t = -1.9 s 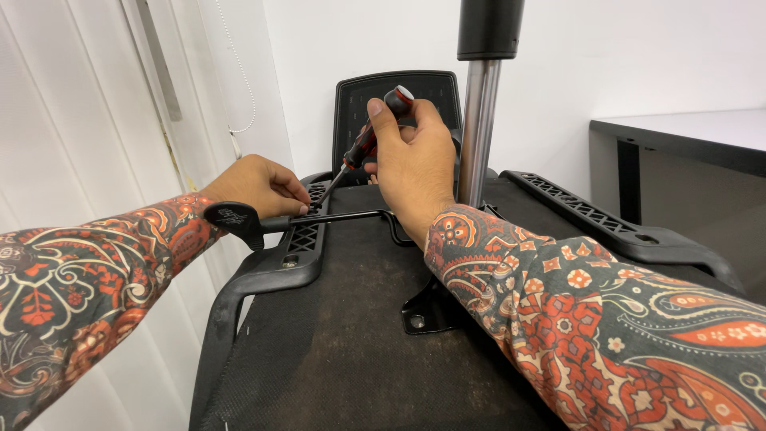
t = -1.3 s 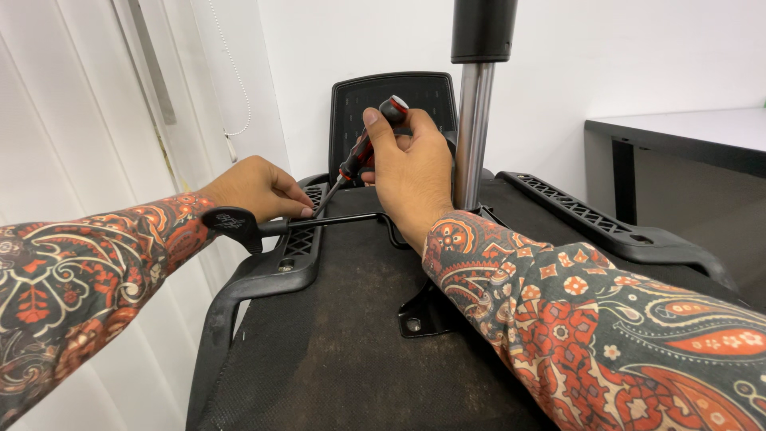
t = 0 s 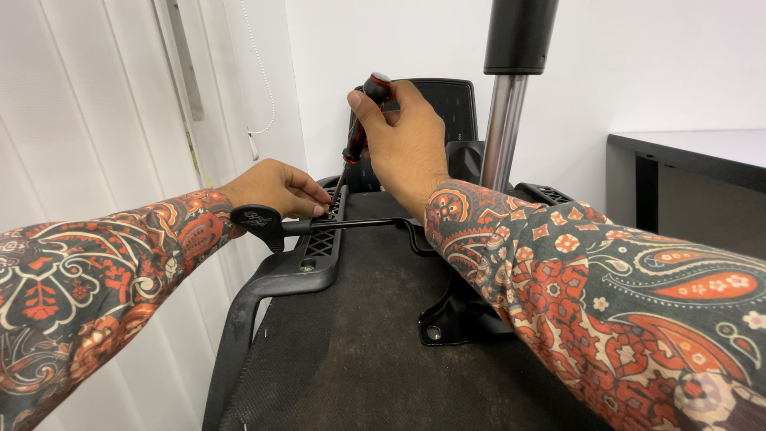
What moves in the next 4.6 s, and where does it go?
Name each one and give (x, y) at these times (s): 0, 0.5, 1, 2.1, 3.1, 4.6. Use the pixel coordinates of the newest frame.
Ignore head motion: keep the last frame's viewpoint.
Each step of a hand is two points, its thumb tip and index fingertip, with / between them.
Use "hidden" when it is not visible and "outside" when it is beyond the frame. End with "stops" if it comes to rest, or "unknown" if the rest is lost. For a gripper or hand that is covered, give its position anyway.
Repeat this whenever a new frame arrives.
red and black screwdriver: (357, 139) (348, 142) (341, 136) (339, 133) (319, 124) (325, 126)
left hand: (320, 208)/(326, 204) (343, 181)/(326, 177) (341, 171)/(329, 167) (342, 167)/(329, 168) (328, 175)/(328, 182) (336, 198)/(335, 203)
right hand: (353, 94)/(368, 105) (337, 104)/(364, 117) (324, 98)/(352, 96) (317, 95)/(347, 87) (311, 143)/(319, 133) (308, 148)/(326, 144)

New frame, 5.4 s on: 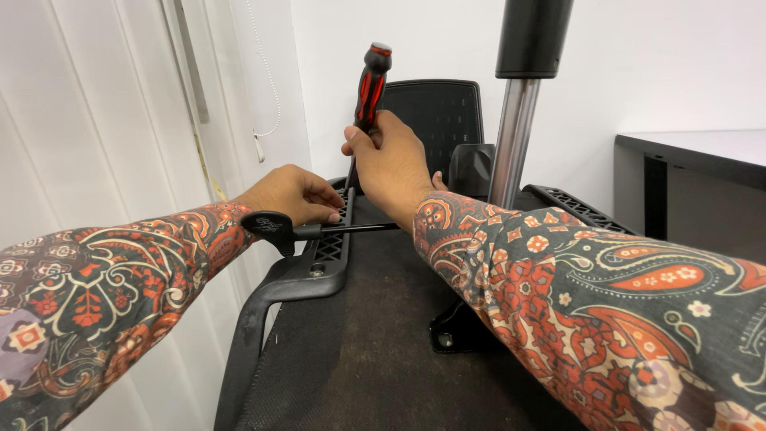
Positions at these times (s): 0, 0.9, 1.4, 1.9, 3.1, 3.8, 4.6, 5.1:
red and black screwdriver: (365, 113) (351, 128) (347, 131) (339, 128) (328, 128) (318, 131) (322, 128) (343, 134)
left hand: (335, 218)/(337, 208) (327, 215)/(332, 208) (321, 216)/(324, 226) (332, 210)/(331, 210) (348, 198)/(350, 200) (338, 193)/(340, 196) (343, 193)/(343, 196) (345, 200)/(341, 200)
right hand: (350, 133)/(355, 138) (337, 148)/(344, 150) (333, 152)/(341, 153) (322, 151)/(342, 152) (318, 149)/(329, 142) (309, 154)/(325, 149) (315, 150)/(327, 147) (318, 162)/(346, 153)

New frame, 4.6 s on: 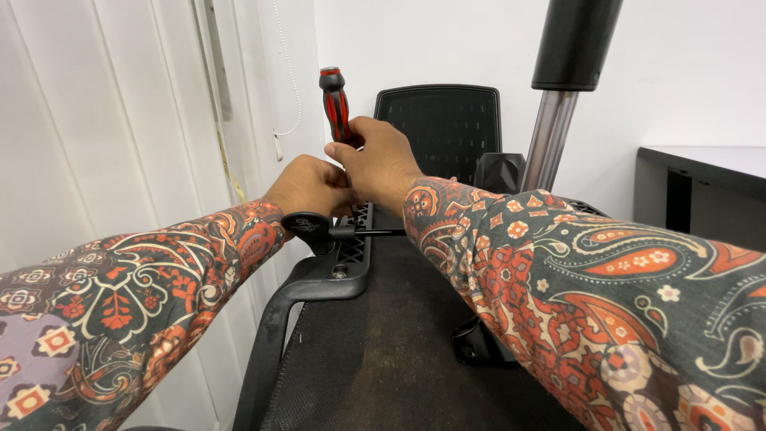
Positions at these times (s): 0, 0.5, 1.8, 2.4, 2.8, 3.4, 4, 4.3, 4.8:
red and black screwdriver: (340, 129) (361, 135) (347, 132) (346, 132) (354, 131) (350, 130) (345, 126) (355, 130) (353, 127)
left hand: (358, 194)/(358, 197) (360, 201)/(356, 201) (362, 194)/(369, 199) (356, 189)/(360, 193) (361, 190)/(362, 193) (359, 191)/(364, 196) (362, 189)/(363, 197) (360, 184)/(357, 190) (364, 180)/(364, 187)
right hand: (333, 151)/(344, 148) (336, 162)/(363, 155) (359, 139)/(345, 152) (332, 152)/(352, 149) (332, 149)/(352, 152) (334, 150)/(352, 156) (335, 141)/(348, 133) (336, 146)/(361, 137) (332, 137)/(346, 131)

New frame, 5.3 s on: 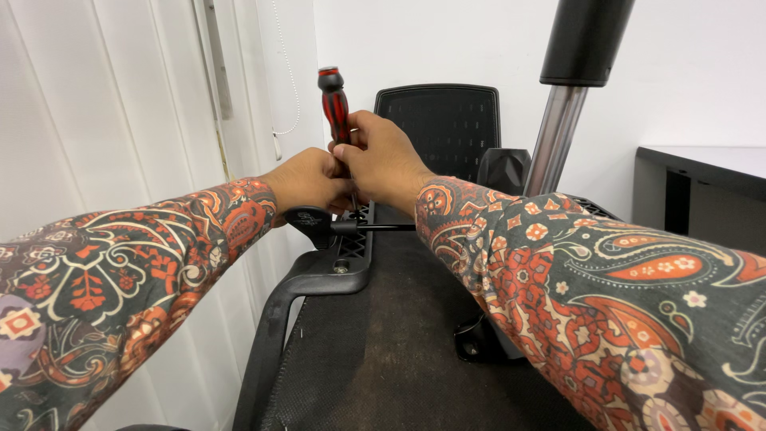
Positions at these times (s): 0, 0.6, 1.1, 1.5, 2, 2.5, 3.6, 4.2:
left hand: (362, 187)/(366, 195) (345, 192)/(353, 189) (348, 131)/(332, 130) (353, 133)/(345, 146) (358, 136)/(346, 142) (365, 138)/(356, 147) (364, 146)/(357, 157) (367, 149)/(356, 164)
right hand: (334, 146)/(337, 127) (337, 153)/(354, 146) (345, 175)/(347, 171) (346, 185)/(355, 197) (343, 181)/(346, 196) (342, 190)/(359, 204) (348, 186)/(360, 190) (352, 182)/(357, 191)

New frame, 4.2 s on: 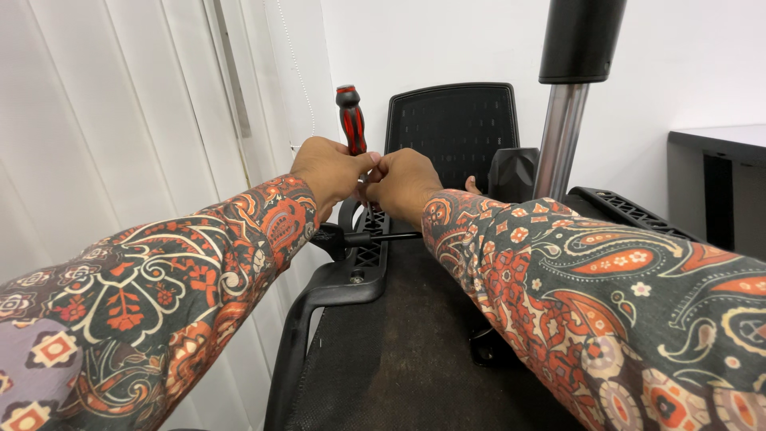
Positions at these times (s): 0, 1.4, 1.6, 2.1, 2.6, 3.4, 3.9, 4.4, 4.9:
right hand: (364, 190)/(369, 199) (361, 205)/(366, 215) (361, 205)/(369, 216) (359, 209)/(372, 219) (361, 213)/(375, 221) (360, 198)/(364, 209) (357, 205)/(370, 221) (359, 208)/(370, 222) (358, 205)/(369, 211)

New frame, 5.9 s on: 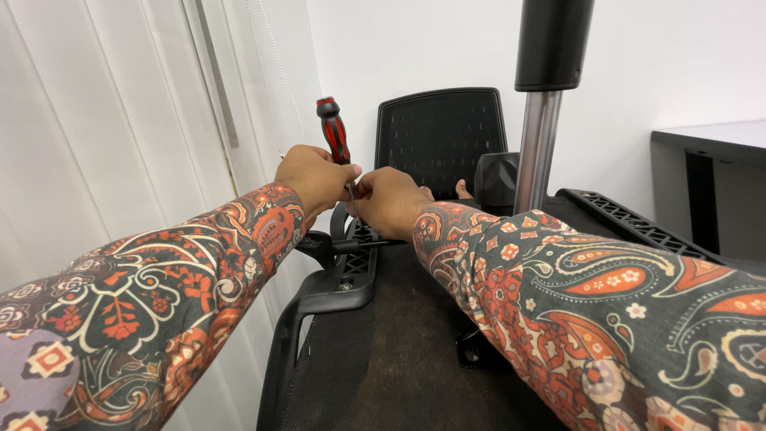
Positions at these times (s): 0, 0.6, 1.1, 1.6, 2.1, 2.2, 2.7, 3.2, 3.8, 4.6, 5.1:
red and black screwdriver: (340, 153) (344, 149) (348, 150) (353, 149) (350, 150) (351, 151) (348, 151) (347, 151) (351, 147) stops
left hand: (356, 171)/(345, 181) (363, 166)/(345, 179) (363, 170)/(350, 179) (367, 169)/(361, 176) (365, 170)/(354, 179) (364, 171)/(352, 178) (361, 170)/(352, 179) (366, 171)/(350, 182) (366, 165)/(349, 180) (362, 167)/(357, 177) (364, 169)/(357, 178)
right hand: (349, 208)/(359, 210) (355, 209)/(365, 221) (358, 213)/(366, 226) (358, 216)/(369, 224) (359, 219)/(370, 229) (358, 219)/(370, 227) (352, 206)/(357, 218) (354, 210)/(364, 224) (353, 212)/(362, 225) (355, 205)/(358, 216) (357, 212)/(369, 223)

